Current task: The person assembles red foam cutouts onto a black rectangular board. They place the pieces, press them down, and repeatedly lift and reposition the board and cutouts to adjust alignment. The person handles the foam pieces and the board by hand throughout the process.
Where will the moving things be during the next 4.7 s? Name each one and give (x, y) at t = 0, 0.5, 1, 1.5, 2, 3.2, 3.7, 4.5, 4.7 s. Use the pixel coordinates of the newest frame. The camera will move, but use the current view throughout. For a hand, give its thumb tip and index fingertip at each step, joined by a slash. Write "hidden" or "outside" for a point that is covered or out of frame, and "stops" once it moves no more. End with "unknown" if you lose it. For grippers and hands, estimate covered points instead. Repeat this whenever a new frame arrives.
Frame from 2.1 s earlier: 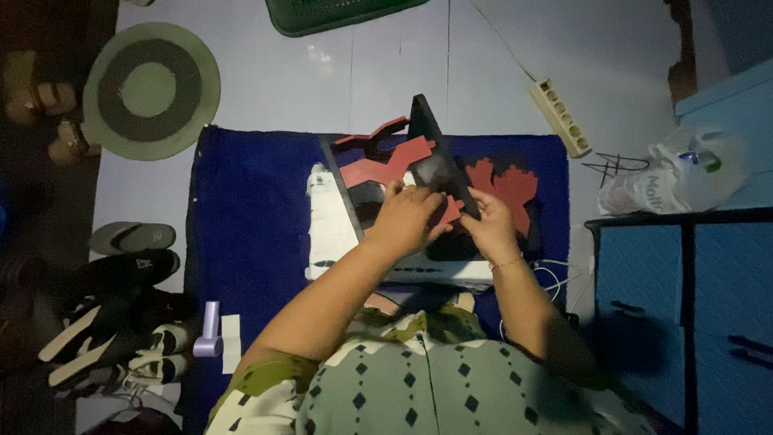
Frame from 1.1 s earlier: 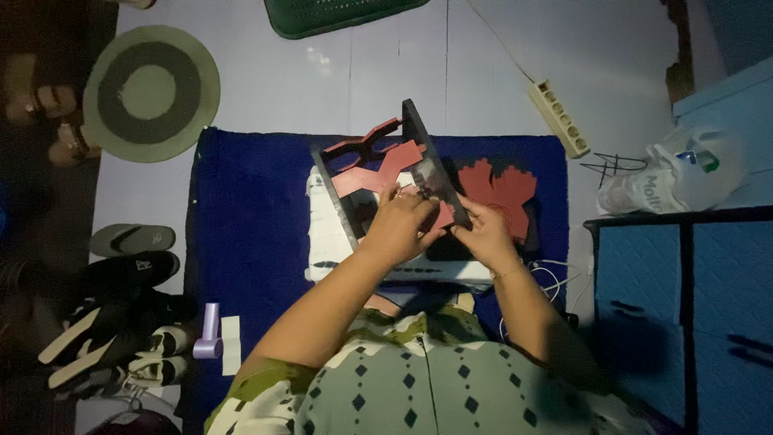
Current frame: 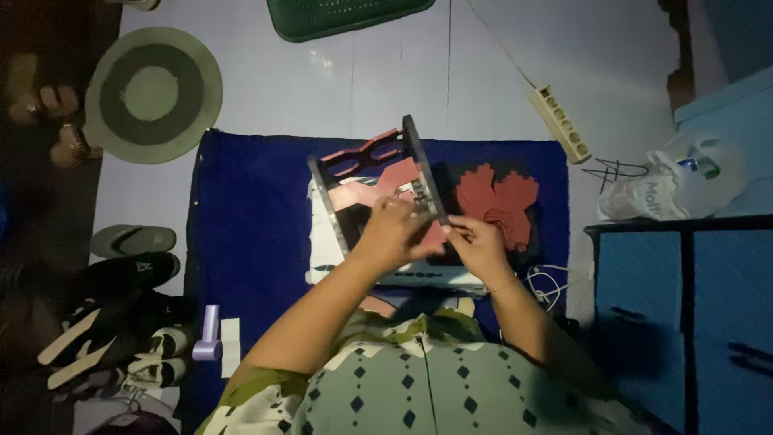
black panel rack with red X-shaped supports: (379, 198) (377, 208) (379, 211) (380, 213) (379, 213) (371, 199) (361, 217) (378, 201) (378, 199)
left hand: (434, 252)/(433, 213) (407, 193)/(391, 159) (413, 198)/(401, 168) (416, 203)/(405, 173) (418, 204)/(407, 175) (389, 274)/(404, 261) (391, 287)/(406, 268) (410, 225)/(413, 197) (404, 220)/(413, 192)
right hand: (446, 230)/(446, 217) (428, 204)/(437, 176) (418, 195)/(423, 166) (422, 201)/(421, 172) (423, 206)/(423, 175) (416, 270)/(435, 241) (410, 253)/(422, 217) (439, 218)/(441, 187) (445, 236)/(448, 187)

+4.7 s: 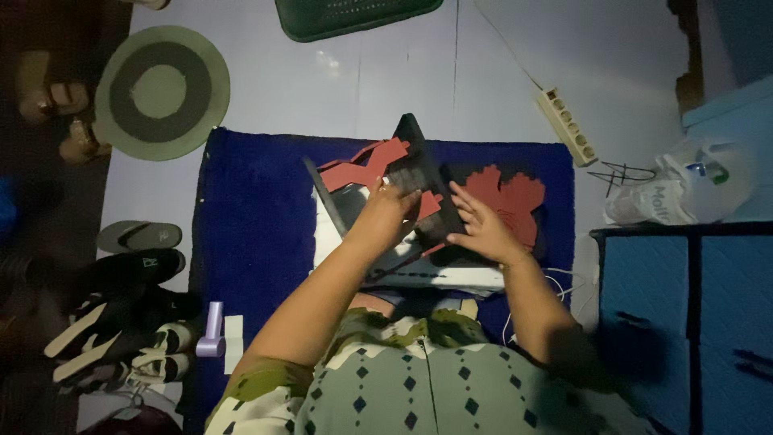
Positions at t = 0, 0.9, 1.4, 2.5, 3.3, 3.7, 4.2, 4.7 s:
black panel rack with red X-shaped supports: (384, 198) (384, 196) (384, 198) (377, 213) (374, 224) (377, 221) (383, 220) (384, 221)
left hand: (410, 220)/(419, 193) (417, 229)/(422, 198) (422, 234)/(424, 199) (412, 260)/(419, 231) (398, 197)/(390, 165) (404, 195)/(397, 171) (411, 193)/(404, 165) (413, 196)/(406, 165)
right hand: (450, 237)/(454, 188) (453, 227)/(449, 193) (448, 229)/(446, 197) (435, 260)/(437, 229) (437, 218)/(443, 201) (417, 193)/(423, 156) (434, 196)/(441, 161) (430, 197)/(437, 163)

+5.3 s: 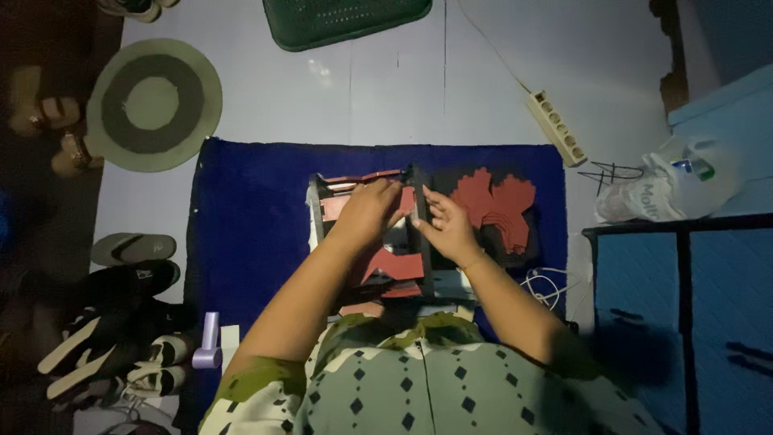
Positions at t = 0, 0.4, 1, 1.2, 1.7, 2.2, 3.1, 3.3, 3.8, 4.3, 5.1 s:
black panel rack with red X-shaped supports: (372, 237) (369, 242) (373, 238) (370, 238) (386, 232) (388, 235) (388, 242) (389, 240) (386, 239) (384, 241) (376, 219)
left hand: (403, 216)/(399, 186) (405, 221)/(403, 195) (373, 201)/(354, 160) (334, 215)/(299, 175) (342, 219)/(330, 184) (345, 220)/(337, 186) (327, 183)/(339, 176) (327, 182)/(336, 171) (302, 213)/(313, 194) (327, 220)/(348, 211) (315, 246)/(318, 217)
right hand: (416, 223)/(422, 189) (416, 230)/(422, 196) (408, 220)/(415, 184) (410, 215)/(419, 169) (358, 211)/(352, 183) (365, 212)/(358, 186) (356, 222)/(353, 196) (358, 220)/(354, 193) (430, 189)/(434, 151) (447, 210)/(435, 191) (425, 233)/(440, 202)

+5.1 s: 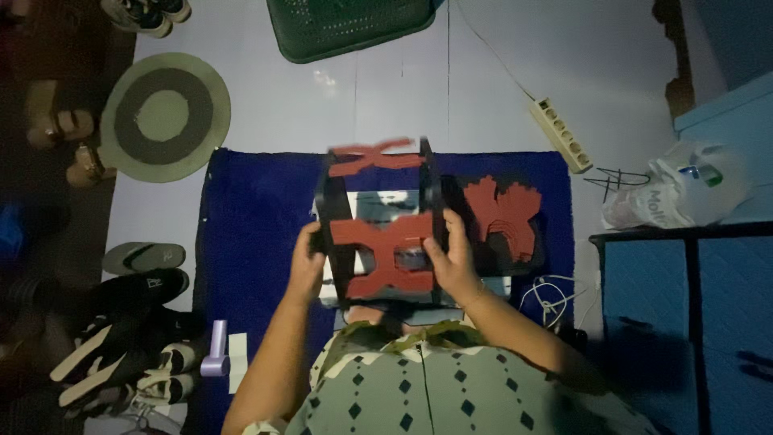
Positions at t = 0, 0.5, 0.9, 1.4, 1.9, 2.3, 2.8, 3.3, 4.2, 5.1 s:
black panel rack with red X-shaped supports: (380, 227) (382, 208) (381, 223) (384, 223) (392, 220) (390, 217) (387, 217) (404, 211) (406, 210) (380, 226)
left hand: (321, 254)/(323, 225) (343, 272)/(334, 276) (364, 248)/(350, 229) (418, 245)/(419, 212) (417, 249)/(427, 218) (421, 243)/(427, 213) (419, 248)/(426, 214) (433, 227)/(445, 201) (435, 230)/(449, 206) (416, 254)/(420, 221)
right hand: (429, 240)/(443, 209) (435, 257)/(446, 249) (422, 249)/(436, 213) (435, 248)/(441, 201) (446, 244)/(455, 195) (442, 244)/(447, 197) (437, 246)/(441, 198) (465, 237)/(463, 194) (467, 237)/(464, 194) (442, 234)/(434, 214)

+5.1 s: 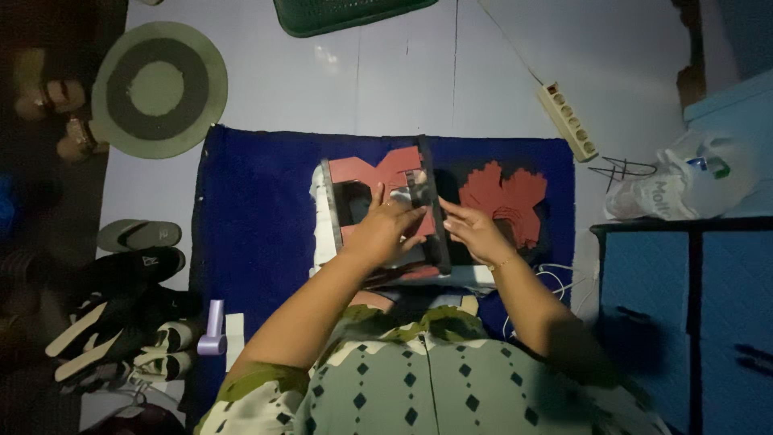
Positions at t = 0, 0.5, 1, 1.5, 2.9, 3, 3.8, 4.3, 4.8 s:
left hand: (419, 241)/(424, 207) (420, 246)/(429, 217) (420, 245)/(427, 216) (408, 185)/(408, 143) (416, 177)/(415, 148) (416, 178)/(415, 148) (420, 180)/(418, 150) (412, 177)/(409, 141) (311, 191)/(326, 174)
right hand: (446, 222)/(438, 201) (443, 232)/(440, 210) (439, 232)/(438, 210) (415, 193)/(436, 143) (436, 182)/(446, 144) (434, 181)/(445, 143) (426, 182)/(436, 154) (420, 185)/(435, 150) (449, 192)/(440, 175)

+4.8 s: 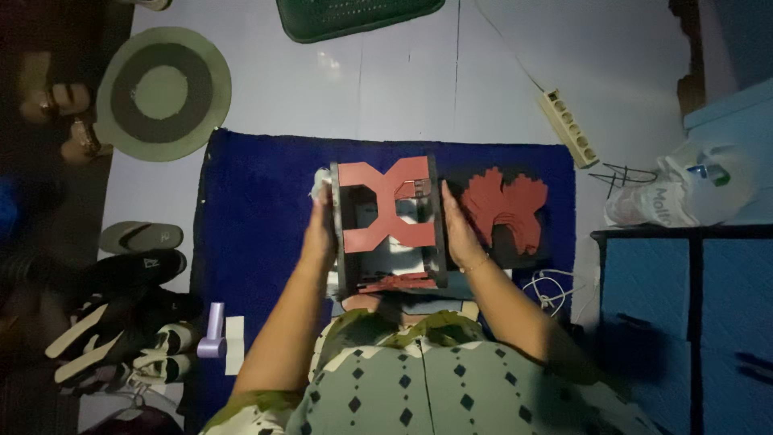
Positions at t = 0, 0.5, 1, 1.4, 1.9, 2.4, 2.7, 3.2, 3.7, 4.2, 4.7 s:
black panel rack with red X-shaped supports: (386, 222) (393, 222) (389, 223) (392, 219) (387, 223) (359, 225) (377, 222) (384, 228) (382, 224) stops
left hand: (315, 196)/(329, 179) (332, 193)/(343, 179) (319, 244)/(337, 230) (331, 239)/(361, 234) (356, 282)/(328, 246) (291, 275)/(296, 244) (316, 268)/(322, 243) (331, 232)/(346, 235) (315, 230)/(337, 230) (298, 227)/(305, 220) (298, 228)/(290, 218)
right hand: (451, 199)/(443, 181) (451, 203)/(450, 187) (465, 227)/(438, 221) (449, 228)/(426, 225) (442, 262)/(441, 252) (430, 243)/(441, 227) (449, 242)/(441, 231) (438, 255)/(437, 242) (447, 238)/(444, 227) (474, 230)/(488, 233) (479, 233)/(497, 227)

